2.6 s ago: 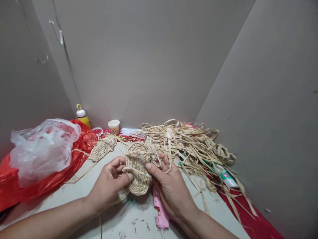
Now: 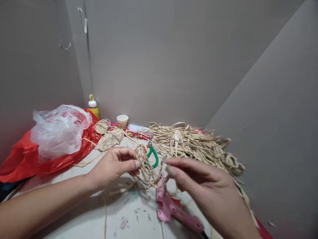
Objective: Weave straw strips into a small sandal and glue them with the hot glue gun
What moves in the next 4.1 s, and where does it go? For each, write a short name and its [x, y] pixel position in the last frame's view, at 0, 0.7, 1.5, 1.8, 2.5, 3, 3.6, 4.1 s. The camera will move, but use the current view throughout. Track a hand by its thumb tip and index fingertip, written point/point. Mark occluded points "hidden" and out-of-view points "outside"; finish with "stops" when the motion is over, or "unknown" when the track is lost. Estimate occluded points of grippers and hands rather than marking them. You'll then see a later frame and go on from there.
coiled straw braid with loose tail: [143, 163] [148, 173] [149, 174] [150, 178] [148, 174] [147, 176] [145, 177] [141, 171]
left hand: [144, 164]/[139, 166] [149, 179]/[147, 181] [151, 179]/[145, 177] [152, 184]/[146, 174] [151, 175]/[148, 174] [150, 177]/[144, 165] [151, 181]/[147, 172] [147, 169]/[142, 158]
right hand: [166, 166]/[165, 166] [147, 177]/[152, 184] [163, 161]/[162, 165] [151, 171]/[150, 175] [149, 177]/[150, 173] [147, 178]/[151, 180] [149, 171]/[153, 173] [160, 164]/[157, 163]

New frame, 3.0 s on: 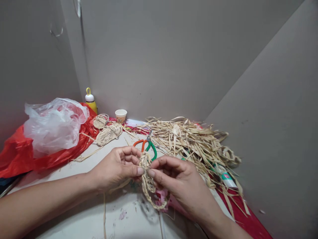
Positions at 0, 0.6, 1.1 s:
coiled straw braid with loose tail: [146, 169] [143, 171] [140, 165]
left hand: [149, 170]/[143, 159] [150, 175]/[146, 166] [146, 163]/[141, 152]
right hand: [145, 172]/[150, 173] [147, 165]/[151, 167] [159, 157]/[156, 157]

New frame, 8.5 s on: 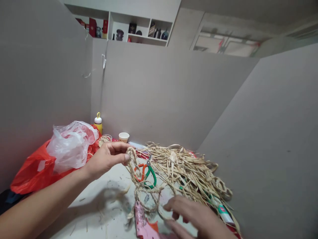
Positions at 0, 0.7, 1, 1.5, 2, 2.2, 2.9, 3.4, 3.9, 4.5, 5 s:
coiled straw braid with loose tail: [132, 163] [155, 152] [159, 153] [158, 159] [157, 157] [157, 158] [157, 161] [156, 162] [158, 158] [157, 164] [160, 167]
left hand: [132, 157]/[135, 151] [149, 142]/[148, 143] [158, 158]/[154, 157] [158, 164]/[153, 161] [158, 159]/[153, 158] [156, 160]/[152, 156] [157, 164]/[151, 159] [157, 161]/[152, 158] [155, 159]/[151, 156] [156, 158]/[151, 161] [158, 163]/[154, 164]
right hand: [167, 219]/[163, 218] [156, 158]/[157, 164] [160, 158]/[163, 168] [158, 162]/[159, 173] [160, 163]/[161, 164] [160, 163]/[162, 167] [159, 163]/[161, 169] [158, 161]/[159, 167] [165, 158]/[163, 159] [160, 163]/[160, 167] [163, 166]/[161, 169]

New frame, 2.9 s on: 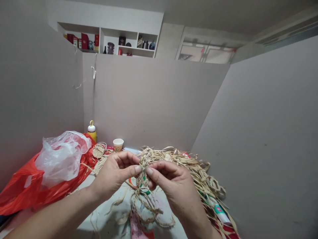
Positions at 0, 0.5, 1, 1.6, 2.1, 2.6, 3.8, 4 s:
coiled straw braid with loose tail: [144, 167] [143, 167] [145, 163] [144, 169] [146, 172] [147, 176] [150, 179] [148, 175]
left hand: [143, 169]/[139, 165] [144, 167]/[140, 163] [142, 165]/[138, 162] [142, 163]/[139, 167] [143, 168]/[141, 169] [146, 173]/[144, 174] [148, 175]/[146, 177] [145, 172]/[142, 171]
right hand: [144, 168]/[147, 174] [144, 166]/[146, 173] [150, 163]/[150, 164] [146, 168]/[146, 172] [147, 171]/[146, 174] [148, 173]/[148, 184] [153, 176]/[147, 176] [156, 174]/[154, 171]

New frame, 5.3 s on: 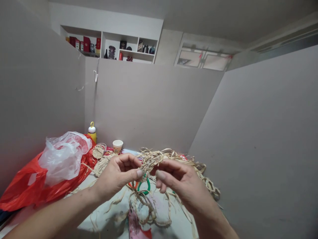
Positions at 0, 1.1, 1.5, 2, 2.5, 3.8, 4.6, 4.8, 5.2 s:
coiled straw braid with loose tail: [149, 163] [149, 173] [148, 180] [147, 177] [149, 180] [146, 178] [147, 180] [146, 174] [145, 161]
left hand: [146, 172]/[141, 169] [144, 175]/[144, 168] [143, 180]/[145, 177] [140, 176]/[141, 173] [146, 179]/[146, 176] [143, 175]/[146, 173] [145, 180]/[142, 176] [143, 174]/[141, 171] [137, 160]/[135, 157]
right hand: [155, 171]/[153, 170] [151, 182]/[145, 165] [154, 187]/[146, 181] [163, 200]/[156, 158] [155, 181]/[150, 175] [151, 183]/[145, 176] [155, 184]/[151, 185] [153, 180]/[150, 178] [157, 168]/[154, 150]

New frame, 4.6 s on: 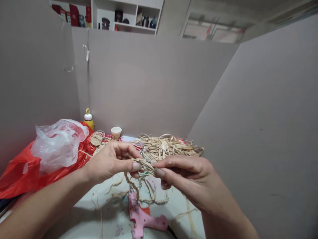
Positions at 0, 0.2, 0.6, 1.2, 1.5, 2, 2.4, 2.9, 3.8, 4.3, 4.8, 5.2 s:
coiled straw braid with loose tail: [146, 167] [145, 160] [143, 147] [145, 150] [136, 167] [140, 166] [148, 152] [140, 156] [123, 159] [124, 162] [131, 177] [131, 179]
pink hot glue gun: [141, 218] [141, 218] [141, 218] [141, 218] [141, 218] [141, 218] [141, 218] [141, 218] [134, 216] [145, 209] [157, 202] [158, 211]
left hand: [143, 167]/[140, 163] [141, 161]/[139, 158] [135, 147]/[133, 143] [140, 152]/[139, 146] [142, 160]/[140, 158] [134, 170]/[144, 173] [134, 163]/[143, 151] [143, 158]/[137, 149] [120, 162]/[121, 157] [121, 164]/[123, 160] [128, 181]/[133, 175] [128, 181]/[132, 179]
right hand: [154, 171]/[150, 172] [153, 167]/[148, 165] [157, 155]/[153, 136] [148, 155]/[147, 162] [138, 173]/[137, 172] [149, 157]/[141, 180] [149, 147]/[145, 148] [140, 148]/[134, 150] [152, 226]/[140, 218] unknown

